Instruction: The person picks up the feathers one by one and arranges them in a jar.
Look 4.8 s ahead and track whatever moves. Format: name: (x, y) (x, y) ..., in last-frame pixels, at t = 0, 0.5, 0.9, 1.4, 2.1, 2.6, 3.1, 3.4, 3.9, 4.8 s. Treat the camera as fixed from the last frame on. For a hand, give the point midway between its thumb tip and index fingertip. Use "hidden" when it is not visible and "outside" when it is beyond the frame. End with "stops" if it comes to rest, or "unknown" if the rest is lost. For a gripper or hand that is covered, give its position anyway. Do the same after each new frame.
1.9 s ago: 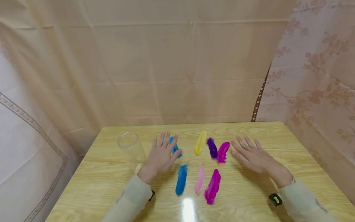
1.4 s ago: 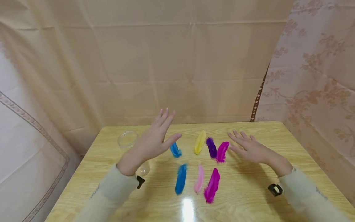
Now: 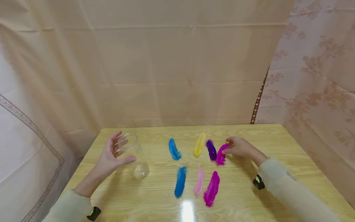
magenta feather: (222, 154) (222, 154) (222, 154) (222, 154) (222, 155) (221, 154) (222, 153) (223, 153) (221, 149) (207, 144)
left hand: (128, 144) (132, 147) (136, 149) stops
right hand: (224, 146) (224, 148) (224, 150) (224, 151) (225, 151) (223, 149) (224, 148) (225, 146) (221, 139) (204, 134)

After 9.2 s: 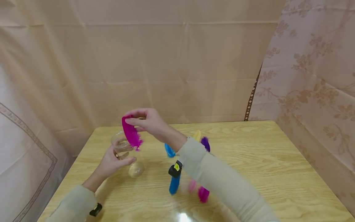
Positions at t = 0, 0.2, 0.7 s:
magenta feather: (131, 133) (124, 133) (118, 124)
right hand: (126, 119) (121, 118) (115, 110)

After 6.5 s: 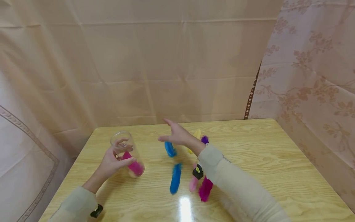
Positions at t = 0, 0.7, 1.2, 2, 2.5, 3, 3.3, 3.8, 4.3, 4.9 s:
blue feather: (169, 148) (169, 148) (169, 148) (164, 143) (164, 142) (166, 142) (165, 143) (164, 143) (164, 142) (162, 141)
right hand: (161, 128) (166, 138) (166, 141) (168, 144) (169, 149) (170, 147) (170, 146) (169, 144) (168, 144) (166, 143)

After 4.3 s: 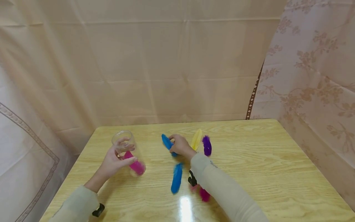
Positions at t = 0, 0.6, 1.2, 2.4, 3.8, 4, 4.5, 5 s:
blue feather: (168, 144) (167, 143) (165, 143) (158, 141) (149, 135) (148, 134) (146, 133) (139, 128)
right hand: (169, 145) (168, 143) (165, 142) (158, 138) (148, 130) (147, 129) (143, 129) (138, 122)

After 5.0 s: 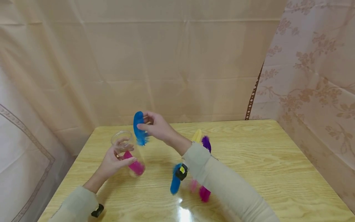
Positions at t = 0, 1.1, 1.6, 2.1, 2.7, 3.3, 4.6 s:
blue feather: (139, 128) (119, 123) (117, 129) (119, 133) (120, 136) (120, 137) (135, 162)
right hand: (138, 123) (118, 116) (113, 121) (116, 125) (117, 127) stops

